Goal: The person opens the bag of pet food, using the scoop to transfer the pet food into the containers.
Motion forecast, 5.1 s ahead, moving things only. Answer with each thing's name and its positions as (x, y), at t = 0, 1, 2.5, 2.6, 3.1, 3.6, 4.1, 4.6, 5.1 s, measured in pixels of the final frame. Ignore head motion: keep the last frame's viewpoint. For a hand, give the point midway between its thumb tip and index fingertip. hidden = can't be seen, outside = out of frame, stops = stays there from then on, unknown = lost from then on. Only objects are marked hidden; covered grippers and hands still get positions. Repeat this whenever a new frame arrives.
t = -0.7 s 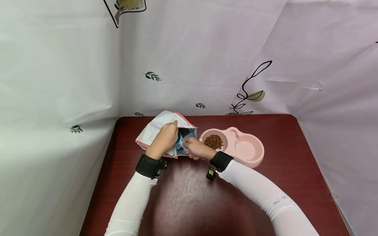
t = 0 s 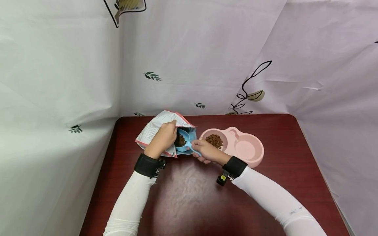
light blue plastic scoop: (185, 143) (199, 145) (262, 154) (263, 154) (260, 153) (265, 151) (268, 148) (254, 142) (238, 153)
right hand: (191, 149) (214, 155) (278, 165) (279, 165) (278, 160) (281, 156) (280, 155) (268, 154) (253, 166)

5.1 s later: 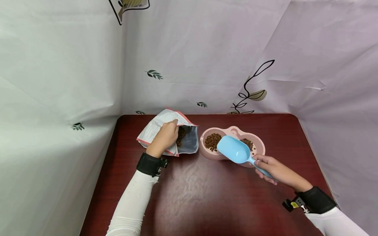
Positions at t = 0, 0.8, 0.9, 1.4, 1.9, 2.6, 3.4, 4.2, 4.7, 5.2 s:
red and white pet food bag: (168, 133) (168, 134) (169, 134) (169, 134) (169, 133) (169, 133) (168, 134) (174, 140) (179, 147) (180, 148)
light blue plastic scoop: (239, 153) (263, 153) (266, 155) (279, 166) (272, 167) (273, 166) stops
right hand: (255, 166) (264, 171) (265, 171) (270, 173) (263, 171) (277, 179) (275, 175) (236, 147) (207, 142) (197, 143)

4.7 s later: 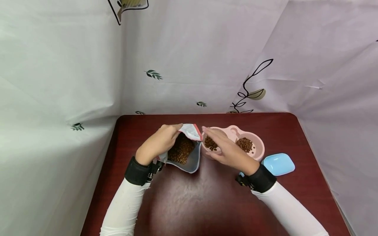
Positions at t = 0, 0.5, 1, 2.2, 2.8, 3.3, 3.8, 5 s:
left hand: (184, 128) (182, 129) (177, 131) (150, 136) (148, 130) (151, 131) (160, 131) (161, 129)
right hand: (207, 141) (197, 143) (194, 140) (197, 129) (198, 128) (199, 128) (198, 128) (191, 128)

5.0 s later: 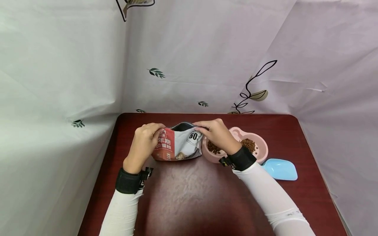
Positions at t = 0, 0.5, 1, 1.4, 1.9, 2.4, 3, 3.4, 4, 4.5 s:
left hand: (164, 128) (163, 129) (164, 129) (164, 129) (163, 129) (163, 129) (163, 130) (170, 133) (174, 133) (177, 133)
right hand: (194, 127) (195, 128) (194, 127) (196, 124) (187, 126) (187, 129) (187, 132) (188, 132) (187, 132) (183, 132)

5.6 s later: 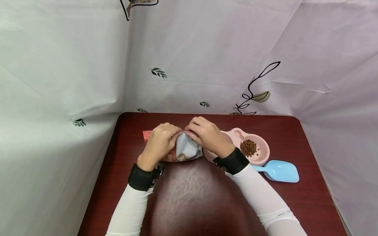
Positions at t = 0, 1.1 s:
left hand: (182, 133) (189, 133)
right hand: (186, 133) (196, 134)

